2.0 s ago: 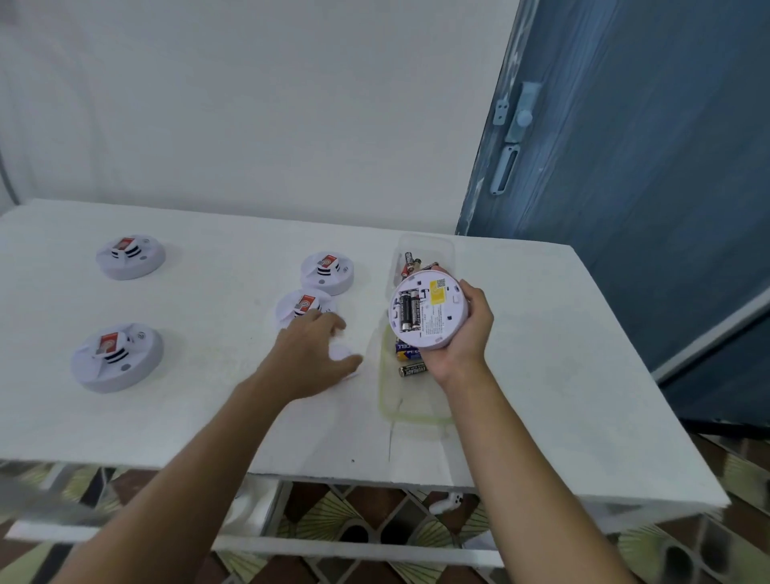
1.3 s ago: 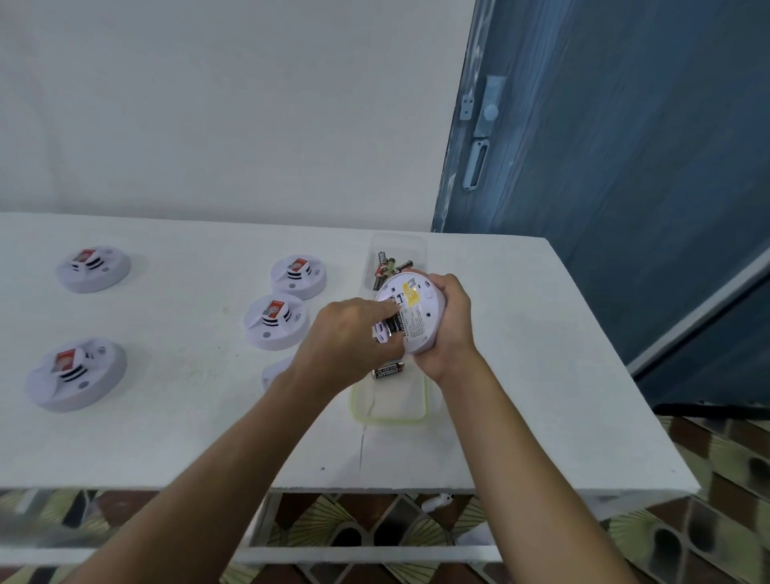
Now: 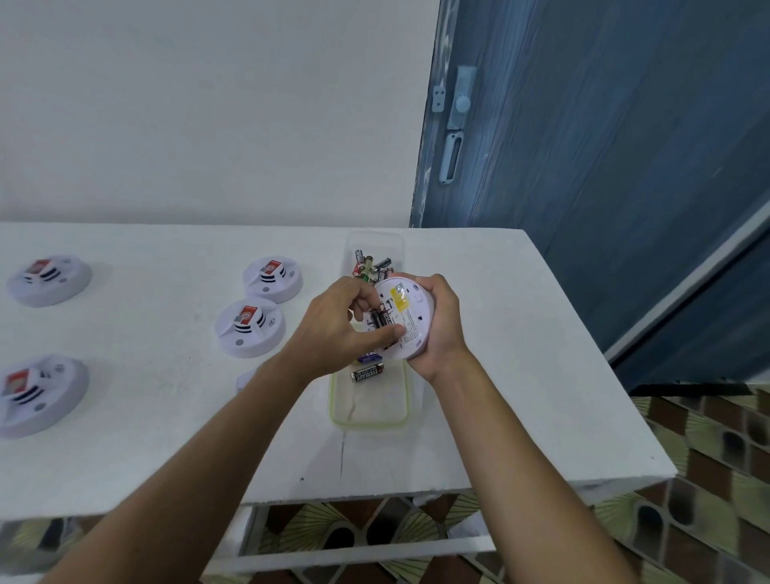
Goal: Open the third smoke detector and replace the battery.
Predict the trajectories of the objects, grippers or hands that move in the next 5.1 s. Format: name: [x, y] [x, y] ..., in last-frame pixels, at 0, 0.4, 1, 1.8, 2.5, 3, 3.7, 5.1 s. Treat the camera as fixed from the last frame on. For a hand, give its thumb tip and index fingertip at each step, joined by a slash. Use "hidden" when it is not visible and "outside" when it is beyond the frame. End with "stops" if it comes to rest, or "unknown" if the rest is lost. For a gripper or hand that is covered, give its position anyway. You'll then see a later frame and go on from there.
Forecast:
white round smoke detector: [401, 317] [410, 310] [427, 313] [419, 324] [416, 324] [424, 317] [431, 318] [439, 289]
black AA battery: [377, 319] [388, 311] [383, 303] hidden hidden hidden hidden [372, 374]
black AA battery: [384, 319] [384, 319] [384, 319] [398, 332] [397, 334] [399, 328] hidden [368, 365]
left hand: [400, 330]/[377, 305] [407, 326]/[384, 307] [386, 309]/[385, 288] [401, 346]/[395, 304] [397, 348]/[393, 323] [389, 340]/[395, 334] [378, 367]/[368, 366] [381, 282]/[382, 255]
right hand: [411, 280]/[385, 285] [422, 277]/[398, 281] [445, 283]/[425, 283] [430, 289]/[409, 292] [426, 291]/[403, 294] [438, 287]/[423, 286] [449, 293]/[436, 292] [461, 266]/[443, 260]

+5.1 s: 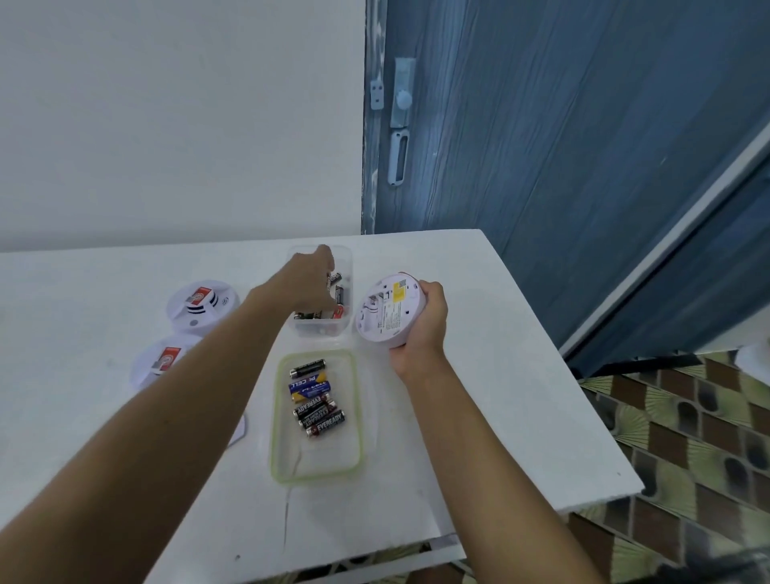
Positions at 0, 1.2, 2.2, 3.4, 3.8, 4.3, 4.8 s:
white round smoke detector: [390, 309] [397, 319] [408, 301] [397, 297] [369, 308] [318, 330] [301, 340]
white mounting plate: [237, 430] [237, 430] [237, 430] [237, 430] [237, 430] [237, 430] [189, 448]
black and silver AA battery: hidden [383, 325] [393, 301] stops
black and silver AA battery: hidden hidden hidden [377, 302] [342, 311] [292, 334] [274, 343]
left hand: [328, 304]/[327, 273] [387, 312]/[384, 290] [322, 275]/[333, 265] [370, 309]/[377, 298] [346, 340]/[334, 335] [288, 351]/[251, 357] [228, 428]/[217, 401]
right hand: [412, 283]/[392, 277] [422, 292]/[395, 281] [428, 276]/[408, 270] [420, 273]/[396, 265] [388, 277]/[363, 278] [333, 295]/[305, 291] [322, 303]/[293, 295]

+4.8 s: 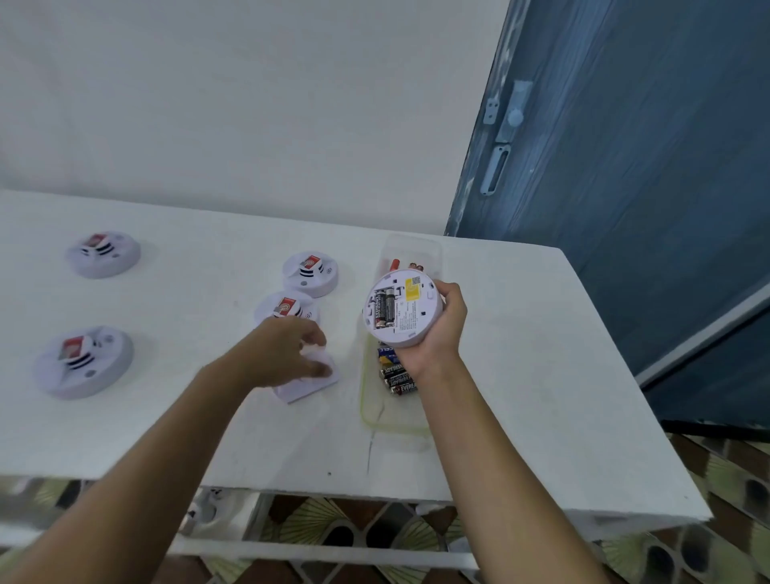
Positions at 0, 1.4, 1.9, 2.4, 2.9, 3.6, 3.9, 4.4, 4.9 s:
white round smoke detector: [403, 308] [374, 307] [377, 305] [374, 311] [371, 318] [360, 287] [347, 285] [333, 285] [325, 284]
white mounting plate: [306, 376] [362, 303] [365, 303] [362, 308] [365, 312] hidden hidden hidden hidden
left hand: [331, 370]/[323, 347] [385, 316]/[360, 260] [385, 315]/[369, 271] [380, 324]/[367, 272] [373, 332]/[369, 297] [332, 288]/[342, 280] [316, 270]/[326, 270] [335, 310]/[311, 255] [329, 310]/[302, 254]
right hand: [426, 281]/[404, 269] [392, 269]/[362, 276] [395, 266]/[369, 273] [390, 273]/[356, 281] [387, 285]/[358, 293] [395, 259]/[360, 269] [372, 266]/[358, 270] [356, 272]/[359, 262] [347, 271]/[350, 259]

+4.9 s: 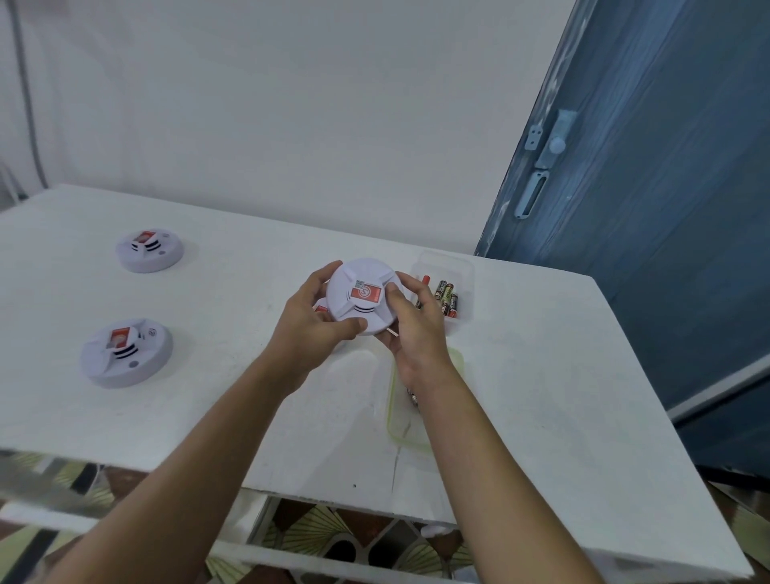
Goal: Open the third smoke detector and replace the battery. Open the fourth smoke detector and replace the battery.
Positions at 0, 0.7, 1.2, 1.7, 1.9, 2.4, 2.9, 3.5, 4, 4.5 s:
white round smoke detector: [365, 296] [341, 292] [288, 283] [274, 258] [275, 256] [280, 267] stops
white round smoke detector: [126, 352] [126, 352] [126, 352] [126, 352] [126, 352] [126, 352] [126, 352] [126, 350] [181, 272] [279, 298]
left hand: [367, 322]/[345, 266] [342, 319]/[321, 265] [261, 271]/[259, 268] [262, 253]/[245, 238] [263, 253]/[246, 239] [270, 266]/[264, 261] [174, 283]/[175, 285] [120, 328]/[96, 341] [197, 291]/[156, 260] [268, 304]/[261, 269]
right hand: [387, 286]/[389, 274] [363, 282]/[365, 271] [311, 281]/[307, 263] [294, 266]/[296, 251] [295, 260]/[289, 262] [270, 248]/[279, 256] [199, 270]/[180, 263] [137, 326]/[128, 345] [233, 269]/[201, 276] [296, 262]/[268, 262]

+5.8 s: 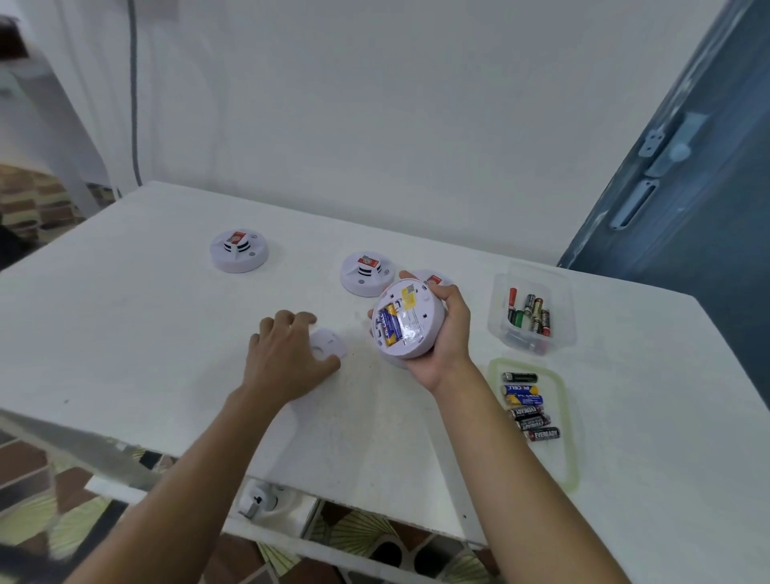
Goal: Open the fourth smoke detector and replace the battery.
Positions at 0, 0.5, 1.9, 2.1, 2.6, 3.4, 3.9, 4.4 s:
white round smoke detector: [405, 318] [410, 320] [583, 340] [616, 355] [620, 371] [608, 382] [614, 383] [628, 378]
white mounting plate: [322, 348] [299, 352] stops
blue and yellow AA battery: [385, 328] [384, 327] [514, 349] [544, 389] [546, 439] stops
blue and yellow AA battery: [393, 323] [393, 323] [393, 323] [393, 323] [393, 323] [571, 383] [578, 384] [597, 387]
left hand: [336, 354]/[313, 320] [396, 342]/[390, 307] [522, 364]/[509, 338] [545, 394]/[546, 387] [558, 452]/[546, 438] [578, 406]/[571, 363] [585, 409]/[571, 369] [609, 398]/[597, 372]
right hand: [424, 287]/[396, 279] [423, 288]/[391, 277] [615, 322]/[580, 306] [653, 340]/[614, 320] [656, 353]/[615, 336] [624, 347]/[594, 349] [628, 347]/[600, 352] [645, 348]/[626, 356]

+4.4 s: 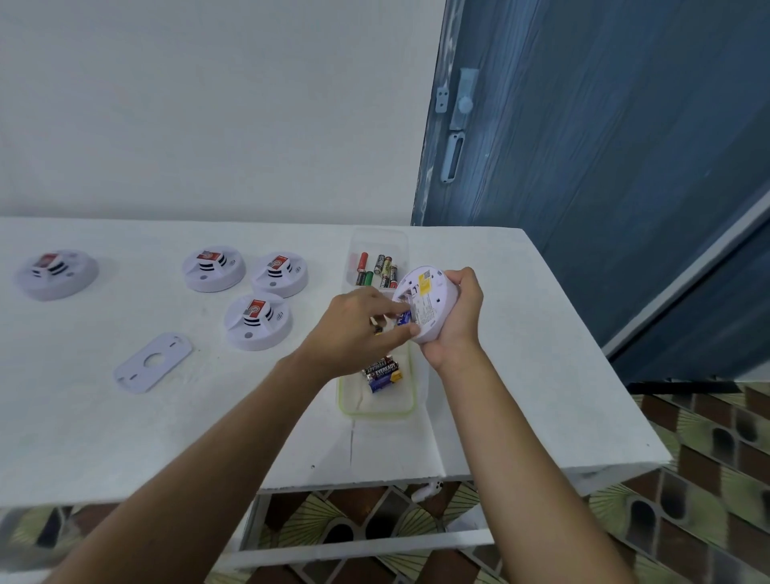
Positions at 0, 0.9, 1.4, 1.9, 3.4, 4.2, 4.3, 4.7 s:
white round smoke detector: [425, 303] [429, 312] [407, 312] [319, 301] [284, 312] [367, 278] [392, 272] [456, 269]
white mounting plate: [153, 361] [153, 361] [153, 361] [153, 361] [201, 340] [195, 349] stops
blue and yellow AA battery: [404, 318] [390, 381] [386, 378] hidden [380, 379] stops
left hand: [413, 324]/[407, 305] [390, 387]/[384, 379] [380, 373]/[371, 366] [228, 333]/[226, 322] [169, 325]/[170, 353] [307, 266]/[313, 261] [335, 264]/[344, 256] [385, 269]/[389, 264]
right hand: [439, 275]/[420, 285] [448, 285]/[436, 296] [427, 287]/[406, 291] [342, 275]/[309, 266] [303, 280]/[277, 280] [392, 258]/[368, 251] [420, 253]/[401, 249] [482, 253]/[462, 246]

